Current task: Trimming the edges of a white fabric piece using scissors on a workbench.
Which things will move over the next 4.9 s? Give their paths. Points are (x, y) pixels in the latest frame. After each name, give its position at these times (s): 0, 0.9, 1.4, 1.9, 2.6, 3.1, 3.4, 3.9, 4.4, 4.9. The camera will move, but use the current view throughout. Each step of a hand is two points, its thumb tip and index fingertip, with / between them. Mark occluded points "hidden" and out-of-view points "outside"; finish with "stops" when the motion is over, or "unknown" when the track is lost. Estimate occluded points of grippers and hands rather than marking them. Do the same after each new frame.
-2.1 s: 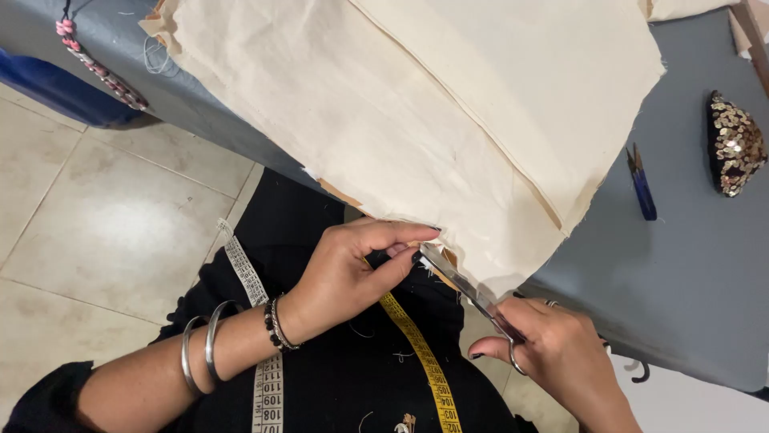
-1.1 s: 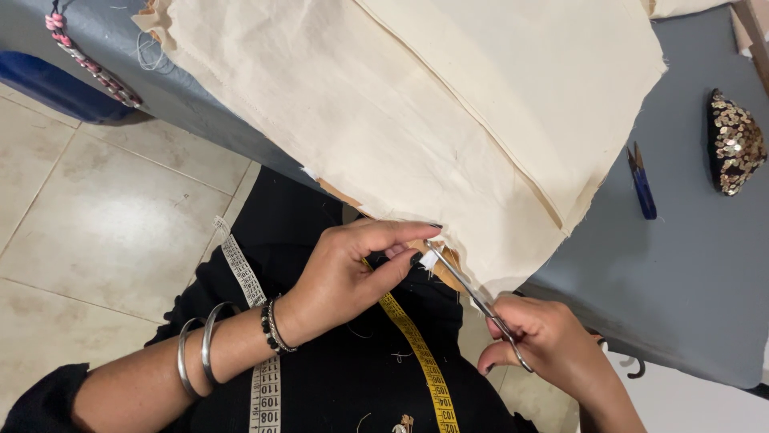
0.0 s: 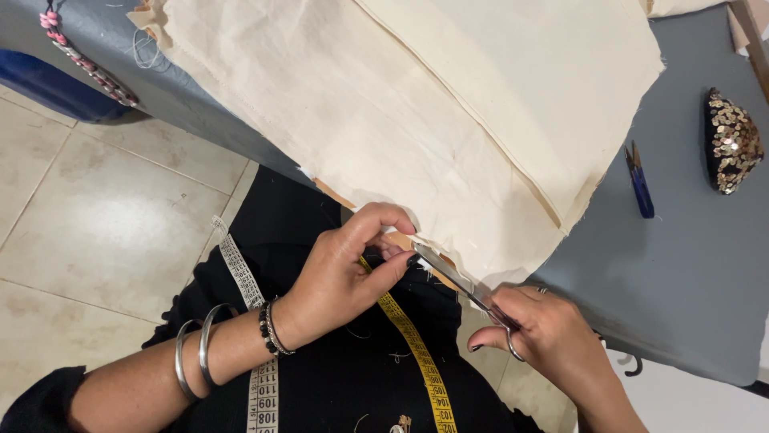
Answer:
silver metal scissors: (470, 290) (425, 227) (413, 203) (434, 194) (505, 297) (470, 297) (468, 294) (467, 294) (473, 291) (502, 266)
left hand: (410, 258)/(408, 234) (407, 267)/(402, 259) (406, 250)/(394, 257) (407, 250)/(395, 259) (408, 226)/(369, 259) (406, 229)/(390, 262) (406, 228)/(384, 262) (402, 229)/(384, 262) (401, 234)/(394, 259) (403, 241)/(374, 264)
right hand: (467, 343)/(506, 321) (433, 270)/(438, 264) (424, 240)/(441, 241) (433, 233)/(440, 230) (491, 387)/(516, 330) (463, 353)/(514, 335) (462, 347)/(510, 330) (463, 339)/(510, 329) (464, 358)/(517, 329) (476, 308)/(477, 275)

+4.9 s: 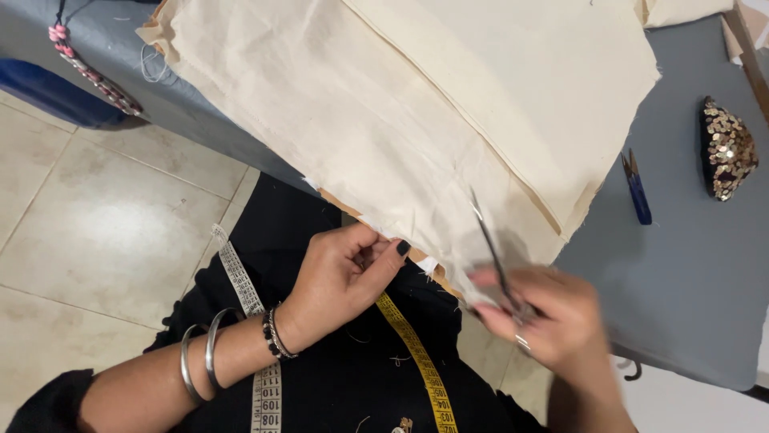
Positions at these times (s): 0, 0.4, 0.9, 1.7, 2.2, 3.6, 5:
silver metal scissors: (501, 274) (416, 215) (426, 206) (470, 305) (466, 299) (432, 193) (460, 297)
left hand: (403, 250)/(375, 273) (400, 248)/(387, 263) (404, 246)/(392, 265) (397, 241)/(390, 268) (398, 240)/(393, 268) (398, 256)/(391, 261) (394, 236)/(353, 272)
right hand: (475, 316)/(476, 283) (422, 245)/(437, 248) (424, 241)/(434, 240) (465, 360)/(509, 340) (462, 347)/(500, 328) (431, 229)/(439, 232) (452, 349)/(495, 329)

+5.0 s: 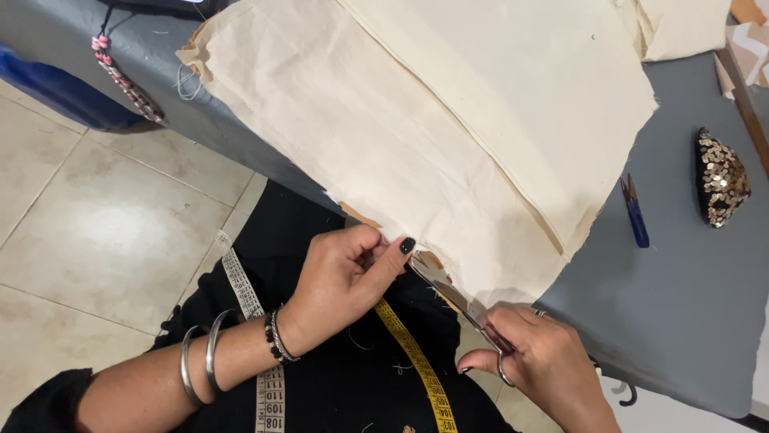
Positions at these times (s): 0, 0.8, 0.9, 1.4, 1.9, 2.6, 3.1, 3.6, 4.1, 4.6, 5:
silver metal scissors: (466, 309) (468, 304) (472, 314) (412, 232) (447, 206) (461, 314) (459, 312) (456, 308) (477, 333) (423, 245) (442, 218)
cream white fabric piece: (442, 130) (440, 129) (440, 128) (443, 128) (441, 131) (434, 137) (436, 138) (434, 137) (439, 139) (453, 133) (457, 136)
left hand: (408, 246)/(366, 279) (404, 246)/(367, 278) (405, 248)/(383, 279) (402, 259)/(388, 269) (400, 262)/(386, 271) (401, 242)/(361, 276) (402, 243)/(360, 277) (399, 240)/(364, 277) (399, 259)/(369, 281) (400, 262)/(386, 270) (406, 260)/(391, 273)
right hand: (458, 361)/(500, 343) (466, 357)/(502, 335) (477, 386)/(519, 356) (418, 261)/(434, 258) (442, 240)/(455, 244) (459, 372)/(504, 351) (456, 361)/(492, 340) (456, 352)/(494, 334) (480, 412)/(510, 373) (420, 264)/(433, 265) (429, 253)/(438, 254)

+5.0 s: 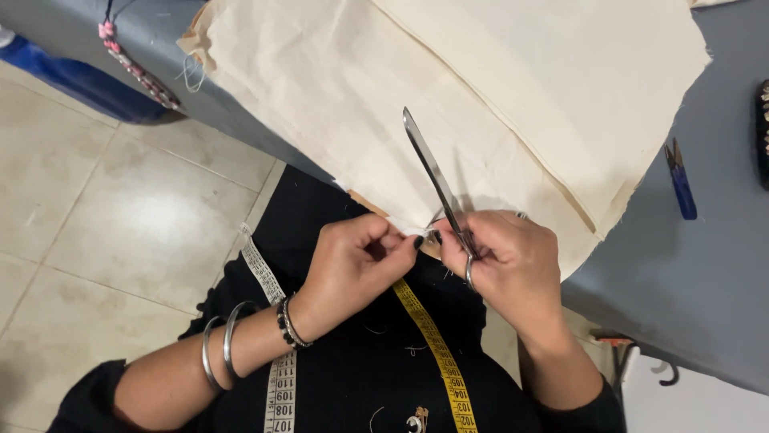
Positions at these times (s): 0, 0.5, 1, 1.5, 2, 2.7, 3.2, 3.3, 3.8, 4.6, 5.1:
silver metal scissors: (445, 198) (496, 174) (499, 161) (515, 168) (527, 112) stops
cream white fabric piece: (469, 108) (502, 88) (494, 81) (416, 108) (392, 93) (433, 109) (438, 100) (441, 100) (440, 97) (434, 96) (433, 95)
blue thread snips: (680, 182) (680, 182) (680, 182) (680, 182) (643, 150) (469, 292) (467, 231) (472, 228) (439, 269) (435, 248) (433, 247)
left hand: (418, 242)/(403, 255) (417, 212)/(433, 204) (431, 244)/(429, 208) (385, 269)/(381, 248) (377, 271)/(362, 273) (395, 239)/(391, 233) (403, 242)/(424, 234) (398, 238)/(422, 226) (399, 232)/(421, 212) stops
right hand: (442, 234)/(451, 234) (456, 222)/(461, 216) (449, 214)/(459, 214) (462, 250)/(478, 217) (625, 163)/(653, 121) (440, 277)/(450, 272) (448, 228)/(436, 212) (449, 222)/(446, 208) (454, 272)/(434, 250) (438, 253)/(439, 238) (435, 251)/(435, 238)

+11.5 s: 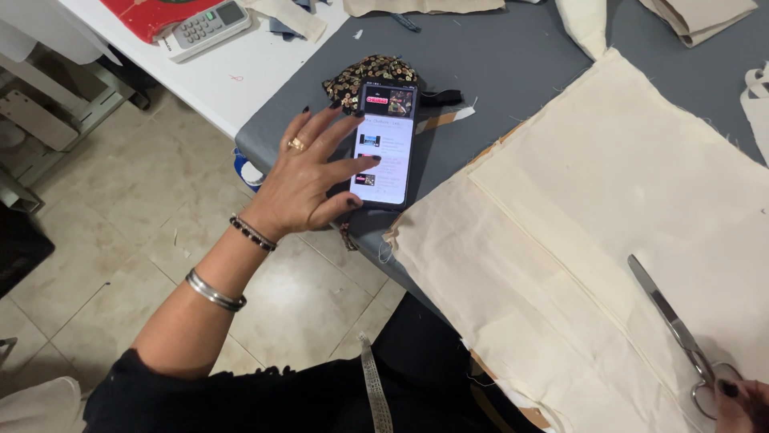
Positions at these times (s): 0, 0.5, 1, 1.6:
left hand: (358, 199)/(375, 163) (364, 166)/(380, 143) (352, 191)/(374, 160) (352, 194)/(369, 166)

